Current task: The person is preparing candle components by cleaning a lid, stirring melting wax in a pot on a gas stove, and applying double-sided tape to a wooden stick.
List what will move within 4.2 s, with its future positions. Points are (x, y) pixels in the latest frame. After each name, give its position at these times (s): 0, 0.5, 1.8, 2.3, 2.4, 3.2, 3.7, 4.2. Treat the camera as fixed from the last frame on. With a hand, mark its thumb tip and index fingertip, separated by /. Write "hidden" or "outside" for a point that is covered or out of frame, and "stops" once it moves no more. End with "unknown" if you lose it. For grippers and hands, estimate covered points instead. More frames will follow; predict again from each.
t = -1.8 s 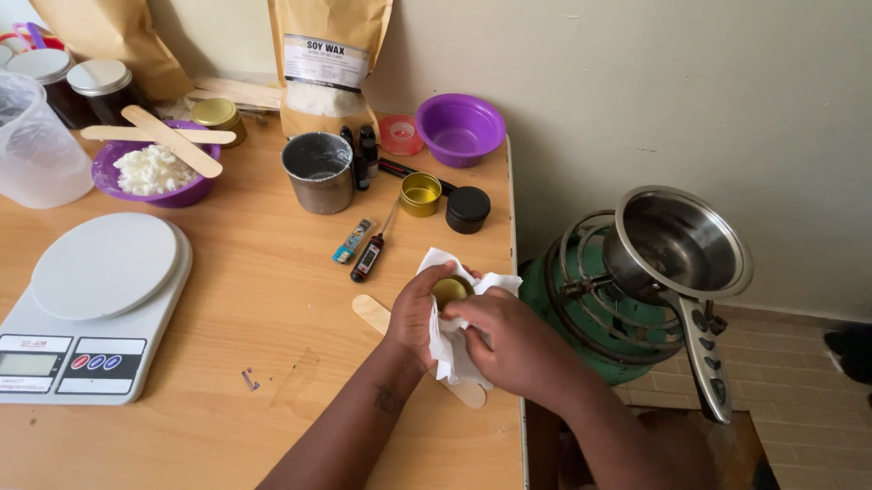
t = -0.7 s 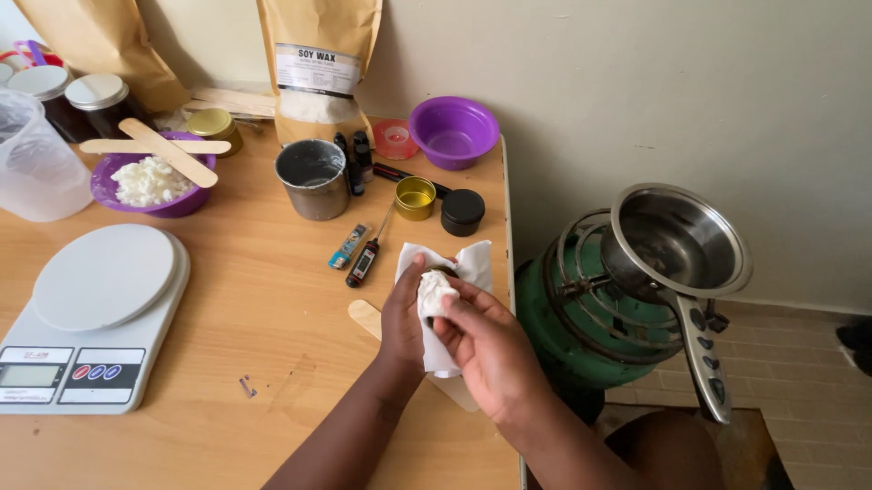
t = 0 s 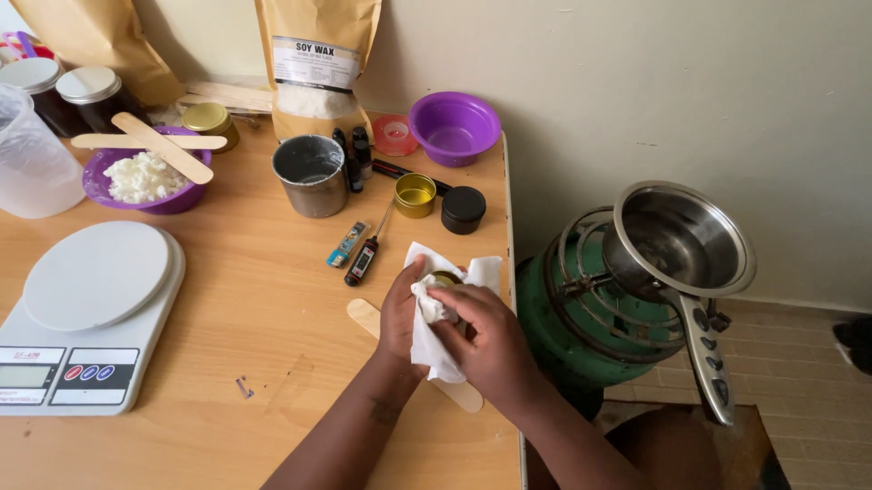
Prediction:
gold tin lid: (444, 283) (438, 285) (457, 296) (452, 276) (441, 270) hidden hidden hidden
crumpled white tissue wad: (433, 302) (445, 300) (499, 278) (282, 266) stops
white paper towel sheet: (432, 333) (436, 322) (459, 332) (450, 315) (453, 305) (434, 298) (441, 274) (457, 264)
left hand: (423, 255)/(463, 276) (427, 264)/(429, 276) (462, 292)/(447, 270) (465, 275)/(450, 247) (449, 262)/(437, 245) (383, 250)/(437, 239) (396, 252)/(461, 251) (409, 257)/(458, 242)
right hand: (436, 324)/(429, 289) (436, 310)/(459, 336) (512, 258)/(507, 250) (468, 202)/(484, 170) (540, 221)/(556, 196) (426, 349)/(414, 301) (426, 319)/(443, 262) (414, 313)/(438, 251)

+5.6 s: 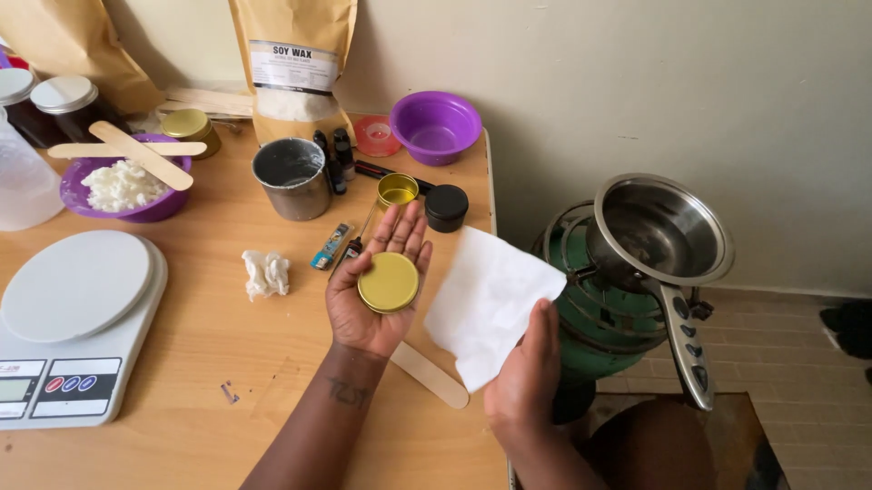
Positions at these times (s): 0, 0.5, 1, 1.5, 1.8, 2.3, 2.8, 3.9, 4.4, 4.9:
gold tin lid: (388, 282) hidden hidden hidden hidden hidden hidden hidden hidden (424, 294)
white paper towel sheet: (488, 302) (432, 298) (457, 275) (400, 308) (402, 308) (406, 321) (389, 308) (399, 280) (400, 296) (487, 291)
left hand: (370, 257)/(399, 205) (386, 250)/(452, 243) (395, 256)/(442, 243) (403, 250)/(426, 256) (408, 251)/(435, 261) (401, 245)/(439, 279) (404, 247)/(425, 253) (380, 261)/(434, 245) (400, 256)/(431, 235) (403, 251)/(413, 249)
right hand: (543, 305)/(527, 279) (434, 332)/(412, 332) (408, 315)/(435, 275) (411, 327)/(416, 278) (363, 343)/(416, 304) (430, 322)/(411, 282) (362, 338)/(413, 320) (411, 311)/(412, 259) (401, 317)/(403, 281) (489, 287)/(478, 284)

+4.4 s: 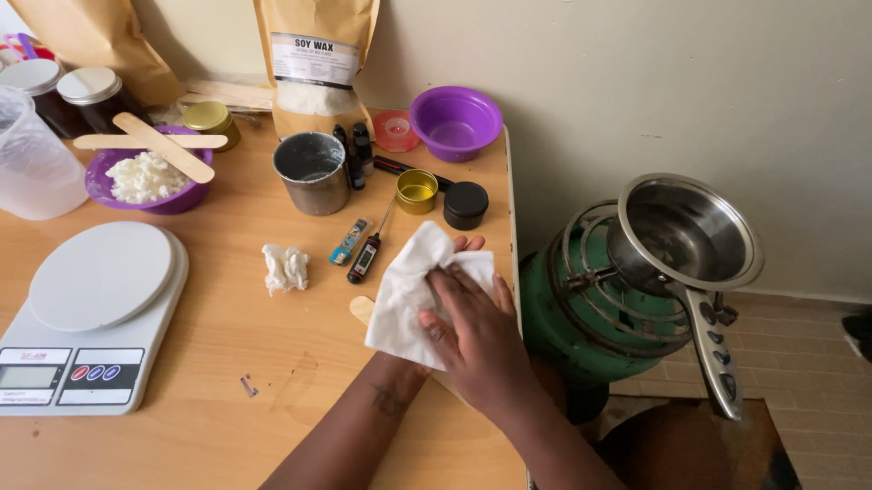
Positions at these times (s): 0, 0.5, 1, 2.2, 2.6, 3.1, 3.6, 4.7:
gold tin lid: hidden (443, 290) hidden hidden (377, 274) (390, 278) (380, 276) (409, 187)
white paper towel sheet: (422, 293) (509, 289) (404, 289) (418, 256) (407, 280) (485, 264) (463, 347) (463, 347)
left hand: (420, 251)/(452, 230) (422, 246)/(433, 244) (429, 258)/(468, 237) (388, 237)/(430, 209) (355, 236)/(404, 212) (333, 232)/(420, 198) (323, 234)/(421, 198) (362, 239)/(437, 224)
right hand: (424, 314)/(426, 277) (512, 285)/(500, 281) (418, 331)/(421, 266) (449, 277)/(444, 236) (426, 315)/(417, 281) (501, 288)/(505, 260) (478, 297)/(486, 250) (412, 208)/(397, 170)

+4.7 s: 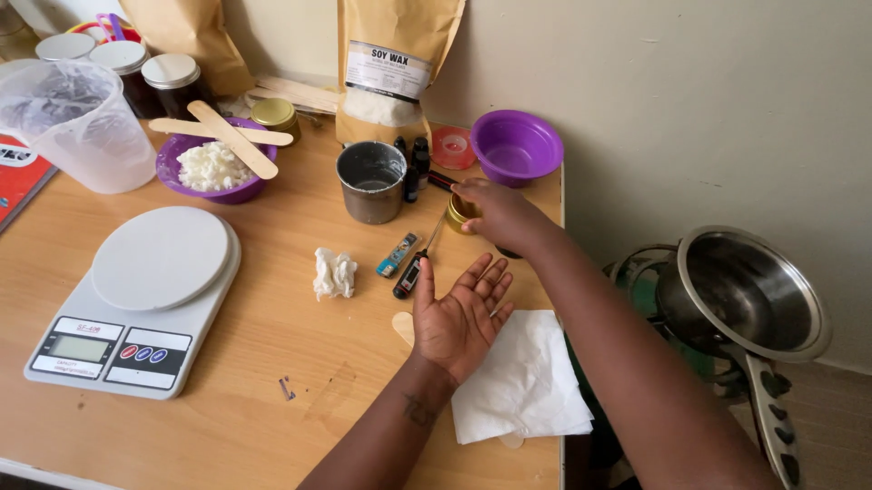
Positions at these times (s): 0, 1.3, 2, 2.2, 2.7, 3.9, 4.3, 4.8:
gold tin lid: (462, 208) (526, 319) hidden hidden hidden hidden hidden hidden
open gold tin: (461, 218) (461, 296) (486, 310) (476, 290) (462, 284) hidden (488, 260) (488, 260)
black tin: (508, 250) (508, 250) (508, 250) (508, 250) (537, 259) (495, 271) (552, 316) (570, 297)
black tin lid: (541, 232) (541, 232) (541, 232) (541, 232) (554, 255) (666, 299) hidden hidden
left hand: (417, 257)/(490, 250) (457, 266)/(495, 257) (467, 275)/(508, 280) (453, 265)/(490, 272) (468, 272)/(453, 268) (450, 261)/(499, 253) (555, 353)/(538, 269) (528, 325)/(488, 234)
right hand: (463, 229)/(452, 190) (565, 312)/(538, 284) (493, 296)/(497, 288) (526, 239)/(540, 217) (517, 255)/(545, 230) (664, 292)/(651, 256) (579, 298)/(536, 282) (529, 307)/(559, 265)

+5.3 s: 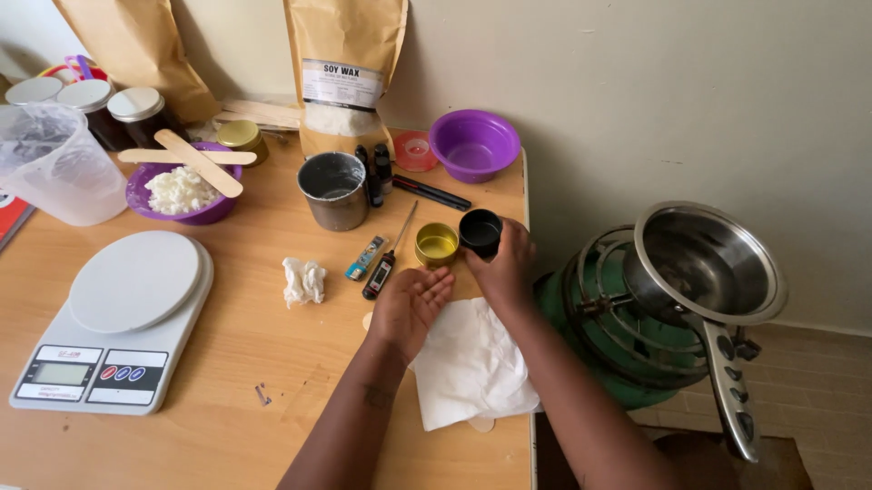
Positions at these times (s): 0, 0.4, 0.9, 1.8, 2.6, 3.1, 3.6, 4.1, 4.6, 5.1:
open gold tin: (436, 245) (423, 221) stops
black tin: (480, 231) (481, 227) (461, 221) stops
white paper towel sheet: (471, 363) (471, 363) (471, 363) (477, 371) (496, 417) (500, 409) (334, 357) (296, 360) (310, 346) (310, 346)
wide wooden stick: (481, 422) (481, 422) (481, 422) (481, 422) (481, 422) (481, 422) (428, 373) (386, 343) (392, 348) (392, 348)
left hand: (426, 276)/(427, 269) (411, 253)/(425, 240) (416, 265)/(408, 224) (405, 324)/(420, 289) (552, 462)/(507, 376) (497, 408)/(505, 372) (303, 347)/(288, 316) (369, 362)/(328, 317) (272, 230)/(280, 230) (256, 231)/(276, 251)
right hand: (463, 248)/(498, 219) (471, 251)/(508, 213) (480, 251)/(503, 215) (499, 350)/(481, 327) (482, 387)/(456, 360) (508, 391)/(498, 334) (453, 417)/(448, 385) (392, 381)/(388, 358) (345, 281)/(331, 291) (268, 117)/(263, 119)

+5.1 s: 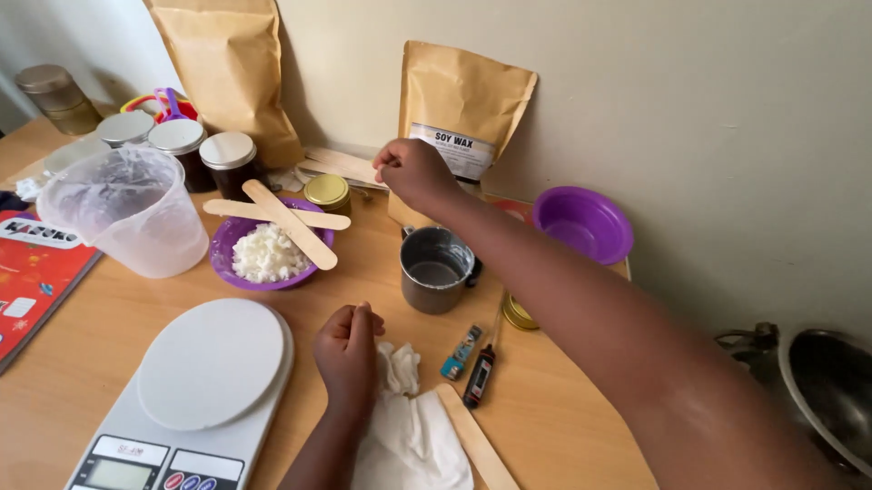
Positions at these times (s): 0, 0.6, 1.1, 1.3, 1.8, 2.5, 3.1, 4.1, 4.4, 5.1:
white tape roll: hidden (321, 147) (334, 136) (335, 132) (444, 215) (615, 472) (654, 483) outside outside outside
left hand: (361, 309)/(381, 334) (357, 291)/(376, 318) (364, 284)/(383, 310) (364, 283)/(384, 309) (353, 321)/(374, 341) (585, 437)/(593, 416) (601, 434)/(587, 450) (630, 439)/(631, 444) outside/(655, 478) (666, 476)/(646, 486)
right hand: (382, 176)/(375, 177) (371, 175)/(334, 176) (366, 162)/(363, 169) (348, 123)/(346, 132) (482, 171)/(449, 183) (650, 486)/(605, 464) outside outside outside outside

